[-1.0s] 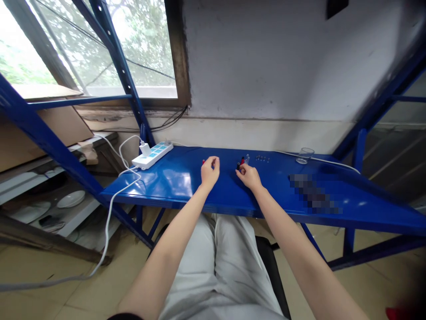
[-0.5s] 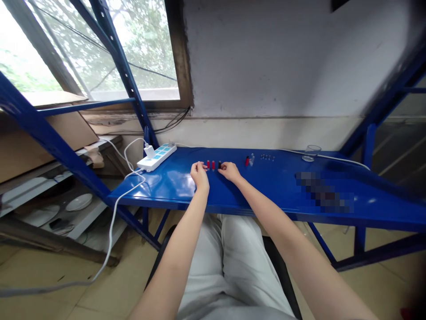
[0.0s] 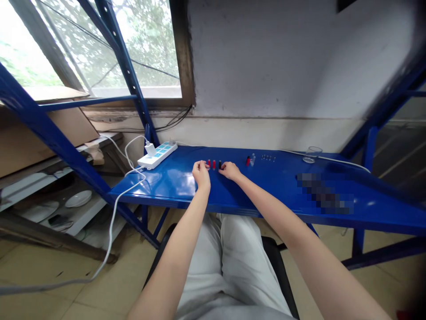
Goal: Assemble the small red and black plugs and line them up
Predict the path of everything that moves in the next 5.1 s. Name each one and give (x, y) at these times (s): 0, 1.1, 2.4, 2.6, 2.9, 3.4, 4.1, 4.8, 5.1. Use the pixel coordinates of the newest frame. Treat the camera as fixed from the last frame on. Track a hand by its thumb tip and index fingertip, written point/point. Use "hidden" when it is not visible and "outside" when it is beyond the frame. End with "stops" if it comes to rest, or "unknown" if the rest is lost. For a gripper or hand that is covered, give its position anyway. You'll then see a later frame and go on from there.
small red plug: (248, 162) hidden (243, 167) (243, 167) (243, 167) (241, 167) (245, 167) (243, 169) (236, 169)
left hand: (202, 162)/(206, 163) (249, 164)/(249, 161) (242, 168)/(241, 168) (242, 168)/(241, 168) (242, 168)/(241, 168) (240, 167)/(239, 167) (241, 170)/(243, 164) (239, 168)/(240, 167) (237, 166)/(239, 167)
right hand: (220, 172)/(221, 169) (252, 167)/(254, 165) (252, 166)/(253, 165) (251, 166)/(252, 165) (253, 166)/(253, 166) (247, 172)/(247, 173) (246, 171)/(247, 172) (240, 172)/(241, 173) (236, 171)/(236, 173)

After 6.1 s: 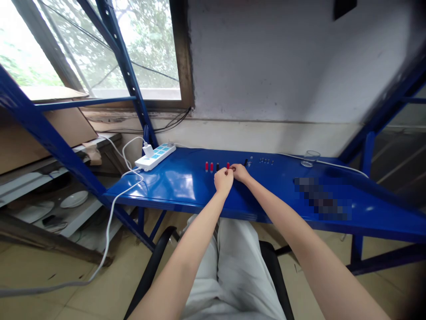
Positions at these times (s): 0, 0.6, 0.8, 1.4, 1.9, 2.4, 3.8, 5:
small black plug: (246, 163) (246, 163) (246, 163) (243, 167) (241, 171) (236, 168) (240, 170) (234, 168)
left hand: (229, 171)/(228, 178) (238, 178)/(233, 183) (239, 178)/(233, 183) (240, 174)/(241, 177) (239, 174)/(241, 167) (236, 169)/(237, 167) (239, 174)/(239, 172) (226, 167)/(227, 171)
right hand: (231, 173)/(229, 172) (253, 171)/(255, 171) (248, 170)/(252, 167) (242, 170)/(245, 172) (241, 172)/(242, 173) (242, 173)/(242, 174) (243, 174)/(241, 166) (233, 172)/(235, 173)

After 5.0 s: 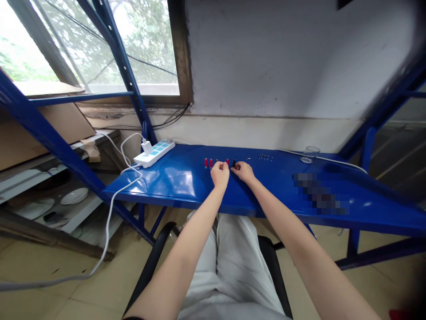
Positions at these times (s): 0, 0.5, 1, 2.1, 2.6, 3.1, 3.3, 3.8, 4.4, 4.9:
right hand: (232, 169)/(234, 169) (241, 169)/(241, 169) (242, 168)/(242, 171) (236, 170)/(237, 170) (232, 169)/(234, 168) (236, 168)/(236, 168) (240, 167)/(239, 167) (246, 163)/(244, 161) (249, 160)/(244, 168) (249, 160)/(243, 169)

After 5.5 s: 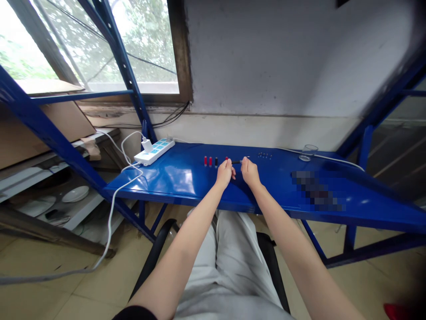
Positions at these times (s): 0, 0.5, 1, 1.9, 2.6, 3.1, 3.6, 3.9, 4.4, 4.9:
small black plug: (236, 162) (234, 160) (235, 160) (233, 163) (237, 160) (236, 163) (235, 164) (235, 163) (237, 162) (248, 158)
small clear plastic sleeve: hidden hidden hidden hidden (243, 160) (239, 156) (233, 156) (236, 157) hidden hidden
left hand: (231, 158)/(232, 168) (230, 158)/(232, 165) (231, 159)/(233, 163) (228, 157)/(229, 168) (237, 159)/(236, 160) (234, 158)/(234, 165) (234, 159)/(235, 162) (234, 160)/(237, 161) (235, 162)/(239, 164) (232, 161)/(236, 168)
right hand: (245, 158)/(241, 168) (243, 159)/(240, 166) (243, 159)/(241, 166) (241, 160)/(241, 169) (248, 157)/(246, 167) (248, 156)/(244, 163) (236, 163)/(235, 164) (235, 166)/(235, 167) (236, 167)/(239, 169) (247, 159)/(249, 160)

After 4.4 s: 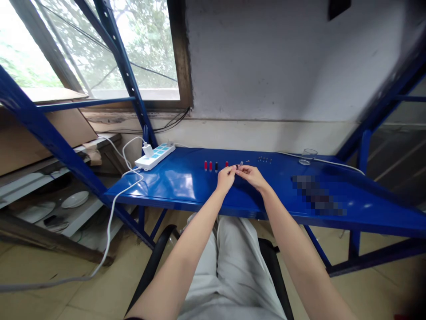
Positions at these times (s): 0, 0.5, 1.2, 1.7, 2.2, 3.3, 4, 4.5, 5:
small red plug: (227, 164) (227, 164) (227, 164) (227, 164) (226, 165) (238, 166) (231, 163) (232, 171) (232, 169)
small black plug: (238, 167) (248, 163) (245, 161) stops
small clear plastic sleeve: hidden hidden hidden hidden hidden hidden (242, 163) (231, 162) hidden
left hand: (236, 167)/(239, 168) (233, 166)/(237, 172) (232, 166)/(236, 174) (226, 165)/(232, 171) (221, 163)/(228, 169) (234, 169)/(235, 165) (226, 161)/(229, 168) (231, 163)/(233, 166) (229, 164)/(231, 165)
right hand: (237, 171)/(239, 174) (248, 164)/(249, 164) (247, 164)/(247, 163) (249, 166)/(249, 165) (226, 172)/(229, 167) (247, 162)/(241, 161) (252, 158)/(246, 167) (233, 169)/(233, 170) (230, 172)/(233, 174)

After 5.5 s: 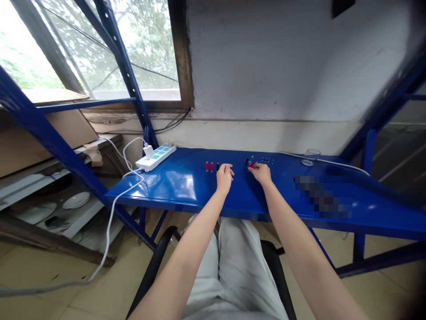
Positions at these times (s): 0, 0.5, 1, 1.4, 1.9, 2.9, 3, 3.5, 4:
small black plug: (218, 166) (218, 166) (218, 166) (218, 166) (218, 166) (219, 166) (220, 165) (236, 165) (237, 164)
left hand: (228, 165)/(233, 166) (230, 167)/(235, 168) (231, 167)/(237, 171) (235, 169)/(239, 173) (230, 172)/(230, 163) (229, 173)/(225, 162) (228, 172)/(227, 163) (232, 167)/(235, 162) (235, 166)/(235, 161)
right hand: (248, 168)/(250, 169) (247, 166)/(249, 168) (254, 168)/(252, 167) (250, 167)/(251, 168) (251, 170)/(253, 168) (253, 169)/(251, 170) (251, 168)/(249, 170) (244, 164)/(240, 171) (245, 163)/(243, 170)

